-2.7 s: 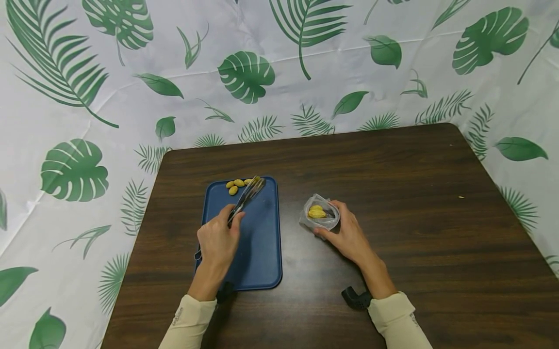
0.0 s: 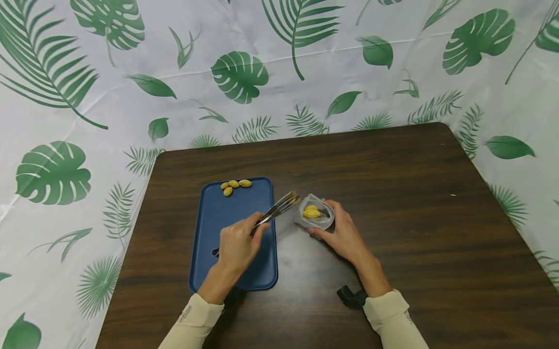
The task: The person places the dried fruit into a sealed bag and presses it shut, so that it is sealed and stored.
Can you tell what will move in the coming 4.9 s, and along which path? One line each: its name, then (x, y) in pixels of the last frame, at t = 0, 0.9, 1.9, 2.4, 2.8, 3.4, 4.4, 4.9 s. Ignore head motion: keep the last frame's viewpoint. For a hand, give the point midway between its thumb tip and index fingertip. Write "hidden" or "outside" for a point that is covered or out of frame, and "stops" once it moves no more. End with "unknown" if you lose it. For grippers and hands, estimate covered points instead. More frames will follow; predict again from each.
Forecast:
metal tongs: (265, 218) (276, 220) (276, 215) (261, 214) (256, 214) (250, 213) (240, 213) (234, 213)
yellow dried fruit: (293, 197) (306, 201) (310, 205) stops
left hand: (270, 221) (282, 223) (283, 216) (270, 215) (266, 215) (258, 213) (248, 213) (242, 213)

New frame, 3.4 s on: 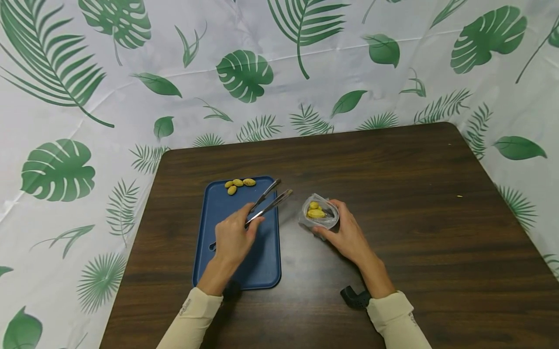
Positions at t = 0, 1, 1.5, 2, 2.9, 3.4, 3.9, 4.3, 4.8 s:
metal tongs: (253, 212) (244, 211) (238, 212) (234, 213) (226, 213) (221, 212) (216, 210) stops
left hand: (262, 212) (252, 212) (246, 211) (241, 212) (234, 210) (229, 210) (225, 208) (222, 207) (220, 209)

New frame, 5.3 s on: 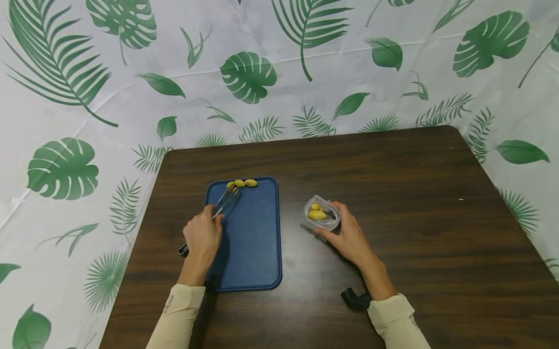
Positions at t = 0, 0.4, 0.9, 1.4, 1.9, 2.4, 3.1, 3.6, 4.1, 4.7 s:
metal tongs: (215, 211) (215, 211) (213, 212) (214, 208) (216, 205) (222, 207) (238, 209) (247, 211) (256, 213) (267, 215)
yellow dried fruit: (233, 190) (233, 189) (232, 186) (236, 178) (240, 172) (250, 176) (269, 183) (282, 187) (289, 191) (301, 195)
left hand: (220, 210) (219, 211) (219, 210) (220, 207) (222, 204) (229, 207) (244, 210) (254, 212) (262, 214) (273, 217)

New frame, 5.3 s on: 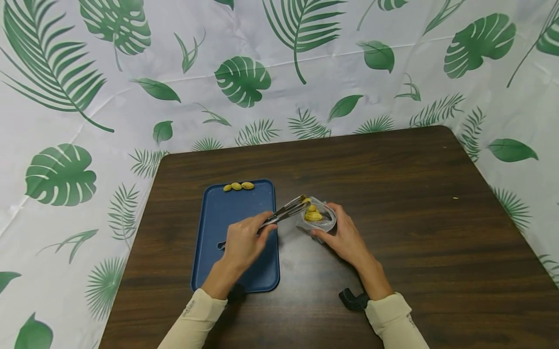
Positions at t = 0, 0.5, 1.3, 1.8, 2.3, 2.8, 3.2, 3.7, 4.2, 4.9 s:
metal tongs: (273, 219) (280, 219) (284, 218) (266, 212) (253, 210) (245, 209) (241, 210) (236, 210) (227, 210) (219, 211)
yellow dried fruit: (307, 201) (313, 203) (326, 217) stops
left hand: (278, 221) (286, 222) (292, 220) (274, 214) (260, 211) (254, 209) (250, 209) (245, 208) (236, 207) (228, 207)

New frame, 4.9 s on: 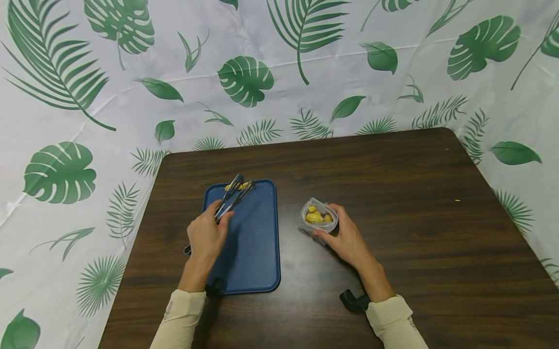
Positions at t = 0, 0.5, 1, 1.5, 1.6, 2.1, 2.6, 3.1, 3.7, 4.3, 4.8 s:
metal tongs: (220, 210) (216, 210) (214, 210) (211, 210) (211, 210) (208, 209) (207, 212) (207, 214) (206, 215) (206, 215) (213, 214)
left hand: (230, 207) (226, 206) (222, 205) (220, 205) (219, 205) (216, 206) (215, 208) (215, 211) (213, 210) (213, 212) (220, 213)

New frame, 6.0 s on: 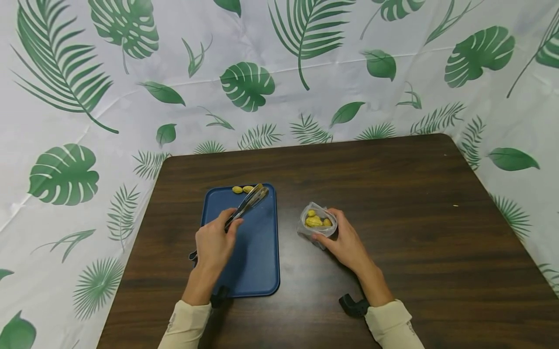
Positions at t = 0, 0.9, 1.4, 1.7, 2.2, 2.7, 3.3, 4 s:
metal tongs: (235, 215) (251, 217) (264, 220) (270, 220) (277, 223) (280, 220) (268, 215) (254, 214)
yellow dried fruit: (261, 190) (281, 195) (294, 201) (301, 201) (308, 205) (314, 209) (323, 218) (323, 218)
left hand: (243, 216) (259, 219) (271, 222) (278, 223) (285, 226) (288, 224) (276, 219) (260, 215)

